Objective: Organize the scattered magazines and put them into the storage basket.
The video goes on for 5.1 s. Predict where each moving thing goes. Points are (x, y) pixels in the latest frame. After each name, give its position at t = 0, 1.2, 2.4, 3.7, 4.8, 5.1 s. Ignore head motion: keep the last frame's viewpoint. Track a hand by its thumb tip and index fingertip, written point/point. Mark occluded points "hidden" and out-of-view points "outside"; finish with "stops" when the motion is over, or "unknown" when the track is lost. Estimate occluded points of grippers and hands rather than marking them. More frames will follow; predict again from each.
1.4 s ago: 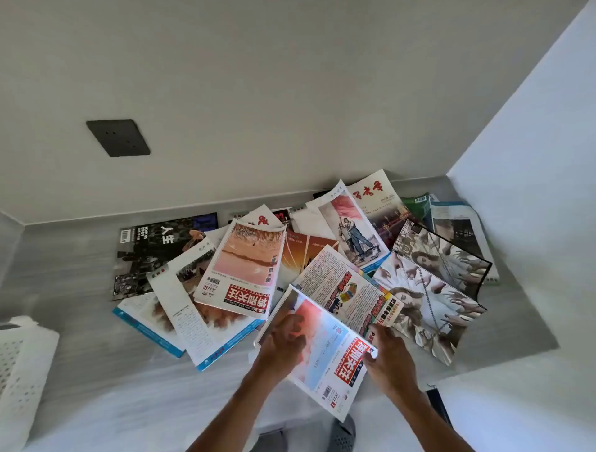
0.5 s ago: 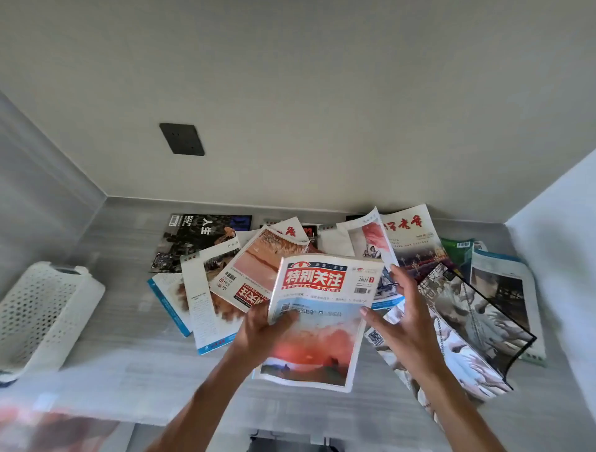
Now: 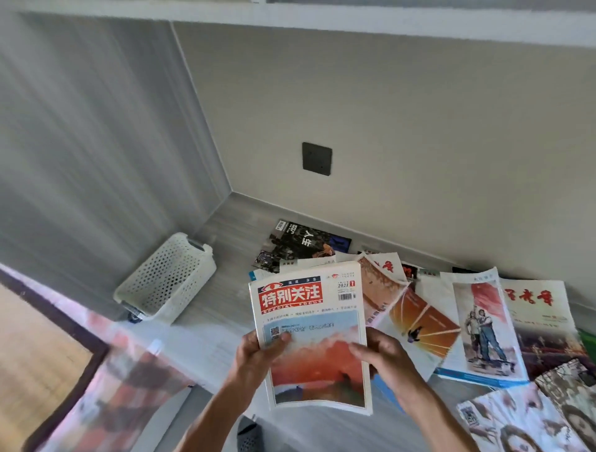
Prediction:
Special Focus magazine with blue and red cover: (312, 339) (136, 215) (192, 232) (192, 232) hidden hidden
Special Focus magazines with pink field cover: (377, 287) (377, 287) (352, 297) (257, 291) (218, 282) (218, 282)
Shanxi Elderly magazines with autumn landscape covers: (312, 261) (312, 261) (312, 261) (312, 261) (309, 302) (324, 307)
left hand: (295, 338)/(292, 330) (177, 294)/(181, 279) (272, 343)/(283, 317) (220, 270)/(220, 261) (235, 314)/(242, 299) (265, 333)/(274, 325)
right hand: (347, 347)/(341, 333) (237, 277)/(237, 271) (354, 329)/(371, 343) (290, 303)/(282, 300) (332, 346)/(339, 333) (351, 350)/(354, 332)

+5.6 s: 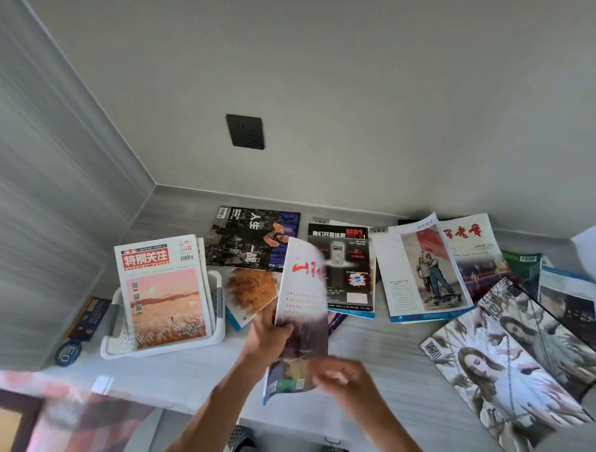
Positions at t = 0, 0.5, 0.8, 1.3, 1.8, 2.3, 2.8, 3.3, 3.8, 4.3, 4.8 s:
Shanxi Elderly magazines with autumn landscape covers: (298, 319) (292, 327) (256, 325) (144, 260) (159, 289) (118, 255) stops
English magazine with woman on cover and black MP3 ad on back: (342, 266) (342, 266) (342, 266) (342, 266) (342, 266) (336, 269) (341, 267) (312, 272) (190, 288) (158, 282) (165, 290)
left hand: (289, 329)/(289, 305) (246, 333)/(251, 333) (210, 331)/(215, 315) (90, 268)/(87, 260) (111, 297)/(110, 290) (218, 324)/(227, 314) (261, 353)/(272, 341) (298, 283)/(299, 281) (158, 303)/(153, 304) (105, 298)/(110, 289) (129, 314)/(128, 300)
right hand: (311, 381)/(303, 368) (325, 335)/(320, 332) (300, 324)/(296, 326) (180, 237)/(168, 234) (188, 266)/(190, 257) (332, 308)/(343, 306) (369, 293)/(373, 305) (321, 326)/(315, 311) (214, 300)/(218, 288) (186, 290)/(187, 280) (202, 293)/(199, 270)

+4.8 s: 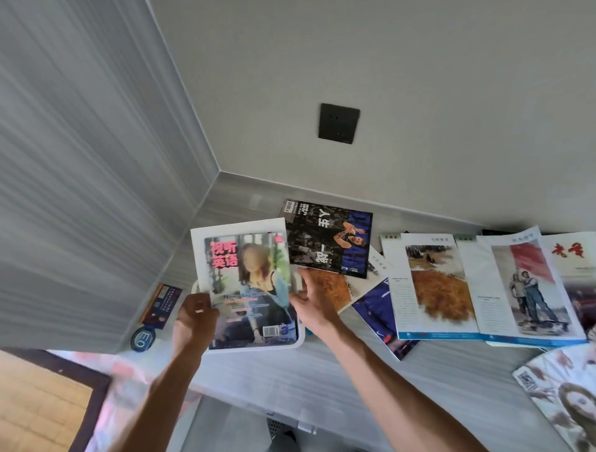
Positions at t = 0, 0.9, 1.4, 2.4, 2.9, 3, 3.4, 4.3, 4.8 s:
English magazine with woman on cover and black MP3 ad on back: (251, 290) (258, 312) (258, 312) (258, 312) (258, 312) (258, 312) (258, 312) hidden hidden
Shanxi Elderly magazines with night lights cover and red flag back: (523, 289) (521, 284) (537, 284) (358, 335) (260, 252) (242, 260) (242, 282) (235, 280) (235, 280)
Shanxi Elderly magazine with autumn landscape covers: (432, 287) (432, 287) (432, 287) (432, 287) (432, 287) (432, 287) (432, 287) (429, 287) (421, 279)
left hand: (216, 311)/(213, 296) (385, 347)/(396, 337) (422, 340)/(435, 338) (327, 358)/(334, 352) (207, 277)/(205, 254) (191, 277)/(191, 255) (187, 290)/(197, 271) (370, 362)/(386, 338) (377, 361)/(393, 343)
right hand: (290, 297)/(287, 272) (519, 329)/(529, 311) (528, 315)/(540, 299) (409, 342)/(406, 333) (314, 256)/(305, 246) (290, 254)/(282, 247) (277, 266)/(272, 262) (458, 346)/(457, 331) (444, 320)/(444, 315)

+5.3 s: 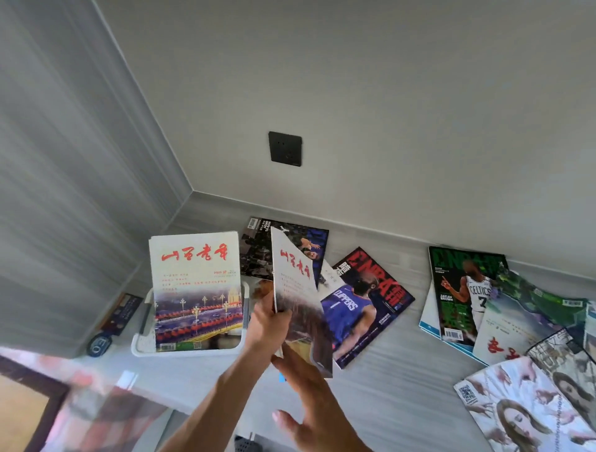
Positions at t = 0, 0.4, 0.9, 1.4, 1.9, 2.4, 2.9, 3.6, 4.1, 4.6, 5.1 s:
Shanxi Elderly magazine with autumn landscape covers: (300, 300) (246, 284) (186, 286) (199, 291) stops
NBA magazine with large 3 on cover and Clippers player on back: (361, 306) (361, 306) (361, 306) (357, 305) (358, 302) (325, 315) (319, 337) (183, 277) (197, 293) (188, 286) (188, 286)
left hand: (285, 313)/(288, 298) (202, 314)/(205, 295) (140, 296)/(147, 285) (211, 311)/(216, 301) (248, 351)/(255, 335) (325, 319)/(327, 313) (276, 333)/(284, 329) (129, 278)/(128, 259) (155, 301)/(153, 285) (189, 315)/(198, 301) (248, 322)/(261, 310)
right hand: (273, 407)/(273, 347) (273, 302)/(274, 284) (221, 285)/(218, 277) (336, 334)/(346, 341) (343, 335)/(346, 343) (317, 386)/(326, 386) (356, 350)/(352, 346) (221, 275)/(218, 271) (268, 325)/(270, 299) (277, 319)/(282, 305) (294, 289)/(299, 265)

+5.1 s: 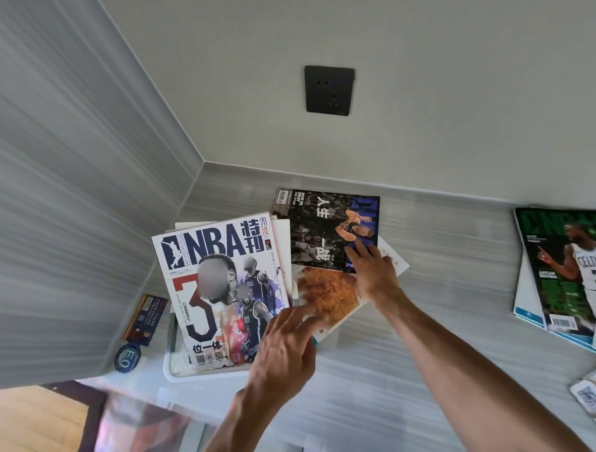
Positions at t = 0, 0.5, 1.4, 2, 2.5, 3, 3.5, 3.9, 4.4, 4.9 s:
NBA magazine with MVP cover and dark Durant back: (327, 230) (389, 238) (348, 321) (215, 295) (233, 296) (227, 301) (228, 295) stops
Shanxi Elderly magazine with autumn landscape covers: (337, 289) (337, 289) (337, 289) (337, 289) (337, 289) (337, 289) (337, 289) (337, 289) (338, 279) (365, 278)
left hand: (307, 336)/(324, 321) (302, 338)/(319, 318) (297, 332)/(290, 344) (154, 293)/(152, 289) (197, 289)/(181, 261) (194, 301)/(175, 263) (191, 297)/(166, 273) (266, 360)/(267, 337) (273, 373)/(272, 369) (269, 381)/(267, 375)
right hand: (347, 278)/(350, 246) (411, 289)/(408, 286) (424, 324)/(420, 319) (264, 280)/(258, 276) (265, 287)/(286, 250) (242, 287)/(251, 244) (313, 309)/(313, 277) (326, 351)/(332, 312) (299, 350)/(310, 303) (385, 359)/(380, 330)

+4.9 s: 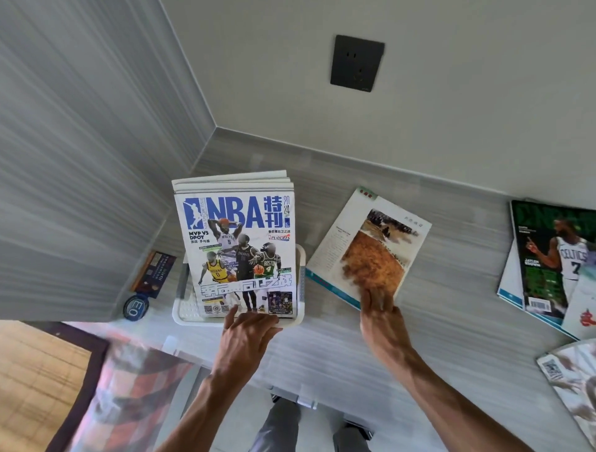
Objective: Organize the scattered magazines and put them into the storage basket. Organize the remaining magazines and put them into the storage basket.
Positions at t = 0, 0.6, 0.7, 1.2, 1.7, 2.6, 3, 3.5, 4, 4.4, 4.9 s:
Shanxi Elderly magazine with autumn landscape covers: (370, 250) (382, 295) (379, 291) (309, 259) (247, 231) (221, 242) stops
mystery magazines with woman and reaching hands on covers: (573, 382) (573, 382) (573, 382) (573, 382) (573, 382) (573, 382) outside (480, 315) (399, 336) (283, 248) (245, 272)
left hand: (275, 334)/(274, 328) (295, 330)/(293, 309) (294, 321)/(293, 305) (296, 282)/(296, 276) (191, 255)/(190, 233) (482, 363)/(495, 336) (512, 386)/(539, 376) (546, 358)/(536, 353) (386, 339)/(391, 332) (234, 254)/(228, 245) (196, 266)/(175, 244)
right hand: (380, 324)/(377, 299) (400, 334)/(413, 334) (401, 325)/(409, 321) (318, 313)/(335, 275) (284, 244)/(274, 239) (590, 419)/outside outside (513, 403)/(520, 379) (451, 344)/(451, 349) (337, 243)/(336, 249) (294, 259)/(298, 238)

